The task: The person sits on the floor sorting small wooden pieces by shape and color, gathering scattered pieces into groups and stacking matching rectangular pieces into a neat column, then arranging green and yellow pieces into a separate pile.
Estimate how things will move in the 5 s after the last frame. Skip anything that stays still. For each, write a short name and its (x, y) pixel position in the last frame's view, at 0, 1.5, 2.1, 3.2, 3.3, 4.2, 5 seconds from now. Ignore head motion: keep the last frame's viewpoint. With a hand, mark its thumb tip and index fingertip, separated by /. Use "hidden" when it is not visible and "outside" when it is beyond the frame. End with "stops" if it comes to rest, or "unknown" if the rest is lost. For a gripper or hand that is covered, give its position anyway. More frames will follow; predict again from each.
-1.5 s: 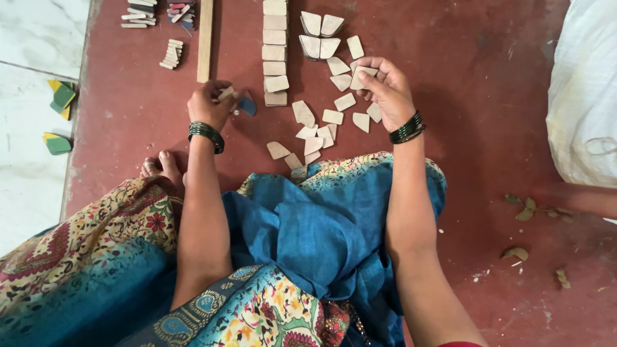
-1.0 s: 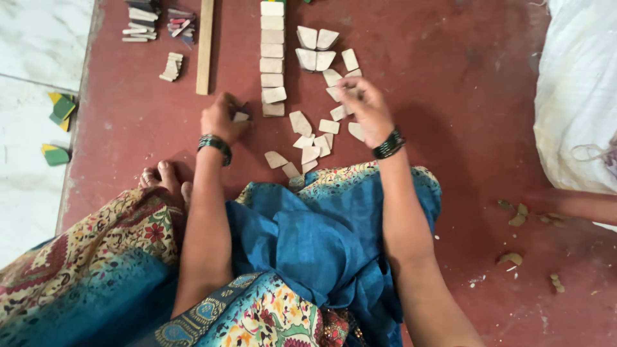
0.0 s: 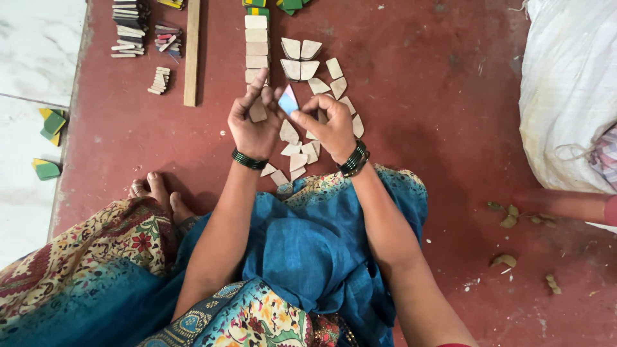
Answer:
blue and red painted wooden piece: (287, 100) (293, 110) (294, 100) (284, 96) (294, 87) hidden (292, 67)
left hand: (244, 92)/(264, 68) (283, 109)/(283, 92) (295, 116)/(280, 85) (289, 108)/(284, 82) (295, 100)/(293, 75) (308, 77)/(321, 29) (360, 121)/(376, 112)
right hand: (295, 115)/(304, 116) (301, 114)/(299, 108) (305, 106)/(304, 105) (394, 78)/(409, 52) (394, 77)/(409, 51) (392, 66)/(405, 42) (393, 68)/(406, 44)

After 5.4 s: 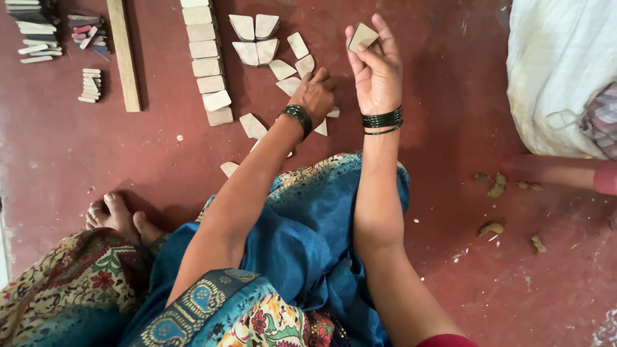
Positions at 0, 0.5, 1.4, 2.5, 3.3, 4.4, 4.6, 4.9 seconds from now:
pale curved wooden piece: (362, 38) (309, 51) (260, 91) (243, 50) stops
pale curved wooden piece: (321, 127) (321, 127) (321, 127) (321, 127) (315, 125) (319, 21) (304, 17) (301, 14)
pale curved wooden piece: (253, 125) (253, 125) (253, 125) (253, 125) (253, 125) (212, 27) (230, 15) (242, 24)
left hand: (325, 103)/(333, 98) (240, 81)/(266, 71) (246, 89)/(257, 63) (237, 51)/(229, 35) (228, 130)/(231, 122) (199, 29)/(198, 11) (212, 11)/(206, 5) (226, 11)/(224, 2)
right hand: (362, 48)/(376, 16) (326, 65)/(323, 37) (259, 114)/(265, 73) (322, 53)/(339, 27) (310, 130)/(320, 112) (317, 23)/(321, 10) (308, 14)/outside (304, 14)/outside

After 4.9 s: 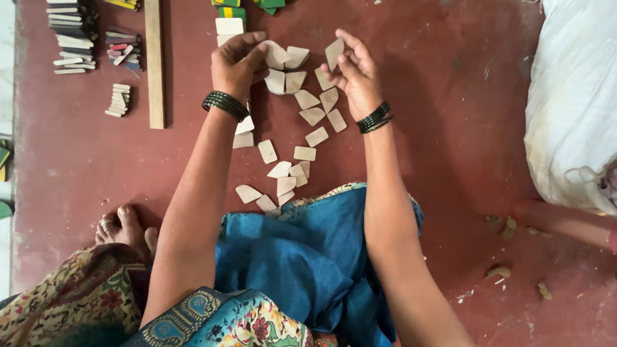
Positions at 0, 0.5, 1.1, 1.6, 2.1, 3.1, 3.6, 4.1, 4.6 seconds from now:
pale curved wooden piece: (335, 53) (319, 50) (298, 68) (291, 82) (308, 69) (309, 66) (323, 58) (312, 59) (304, 56)
pale curved wooden piece: (274, 54) (273, 52) (277, 60) (285, 83) (305, 71) (287, 60) (280, 48) (278, 51) (275, 52)
left hand: (264, 46)/(262, 37) (268, 44)/(268, 30) (262, 72)/(266, 37) (276, 99)/(278, 63) (295, 78)/(302, 59) (288, 66)/(274, 51) (269, 49)/(268, 43) (270, 49)/(266, 41) (256, 39)/(263, 28)
right hand: (339, 56)/(340, 32) (328, 57)/(329, 44) (306, 75)/(304, 50) (297, 90)/(297, 64) (311, 79)/(311, 49) (304, 77)/(313, 58) (330, 58)/(329, 50) (319, 61)/(327, 44) (315, 56)/(320, 47)

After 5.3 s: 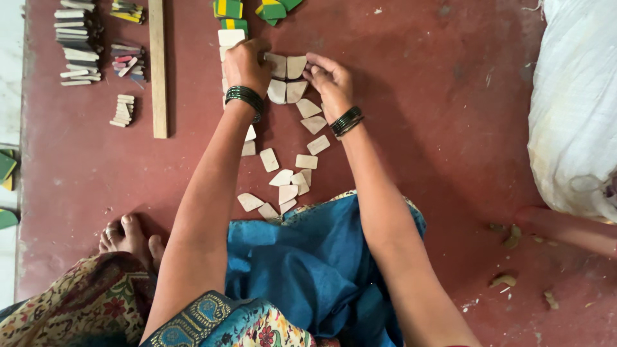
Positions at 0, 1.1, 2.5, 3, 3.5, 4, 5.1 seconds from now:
pale curved wooden piece: (250, 201) (251, 197) (257, 114) (268, 106) (279, 99) (260, 95) (270, 62)
pale curved wooden piece: (281, 177) hidden (293, 100) (298, 95) (288, 106) (323, 80) (324, 68)
left hand: (266, 63)/(266, 46) (249, 215)/(248, 186) (253, 130)/(262, 106) (259, 106)/(260, 92) (272, 112)/(267, 93) (258, 107)/(254, 94) (266, 63)/(263, 44)
right hand: (313, 67)/(308, 54) (271, 193)/(270, 169) (301, 116)/(295, 94) (305, 102)/(299, 87) (294, 112)/(288, 98) (327, 87)/(328, 75) (326, 69)/(326, 49)

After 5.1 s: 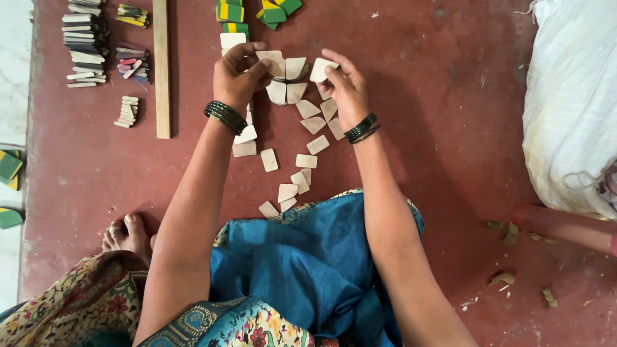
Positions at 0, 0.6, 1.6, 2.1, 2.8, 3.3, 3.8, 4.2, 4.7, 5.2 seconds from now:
pale curved wooden piece: (323, 69) (301, 68) (295, 67) stops
pale curved wooden piece: (287, 192) (287, 192) (287, 192) (287, 192) (287, 192) (287, 192) (273, 174) (271, 156) (270, 137) (273, 116)
left hand: (267, 64)/(264, 45) (268, 64)/(263, 46) (270, 65)/(261, 51) (291, 110)/(280, 77) (291, 106)/(289, 76) (270, 177)/(266, 167) (279, 189)/(272, 174) (259, 157)/(273, 158) (259, 144)/(266, 130) (263, 124)/(266, 118)
right hand: (325, 69)/(325, 50) (306, 70)/(316, 57) (306, 68)/(308, 55) (311, 76)/(311, 75) (311, 83)/(313, 79) (299, 130)/(301, 125) (342, 131)/(340, 128) (308, 121)/(314, 105) (301, 126)/(306, 115) (311, 110)/(309, 99)

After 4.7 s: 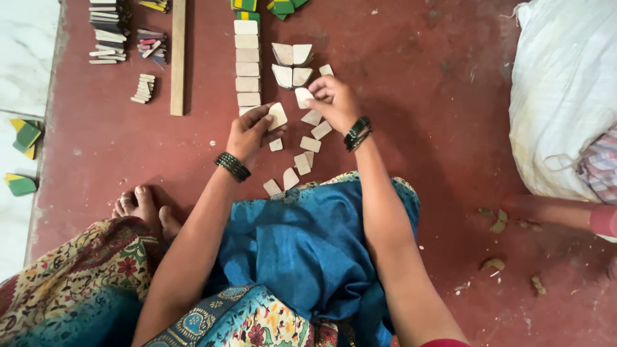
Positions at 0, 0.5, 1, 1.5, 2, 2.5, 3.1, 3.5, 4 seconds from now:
pale curved wooden piece: (277, 116) (281, 95) (276, 88) (277, 91) (269, 78) (283, 73) stops
pale curved wooden piece: (304, 97) (312, 82) (314, 75) (319, 79) (310, 79) (303, 77) stops
left hand: (269, 116)/(275, 105) (274, 96)/(277, 91) (272, 90)/(268, 80) (280, 98)/(273, 82) (263, 71)/(267, 64) (282, 76)/(272, 54) (283, 76)/(267, 55) (290, 109)/(286, 103) (275, 195)/(274, 168)
right hand: (307, 102)/(312, 92) (317, 86)/(316, 75) (324, 75)/(328, 60) (327, 73)/(332, 58) (321, 71)/(323, 66) (313, 69)/(315, 64) (314, 69)/(316, 60) (318, 110)/(317, 106) (300, 194)/(289, 174)

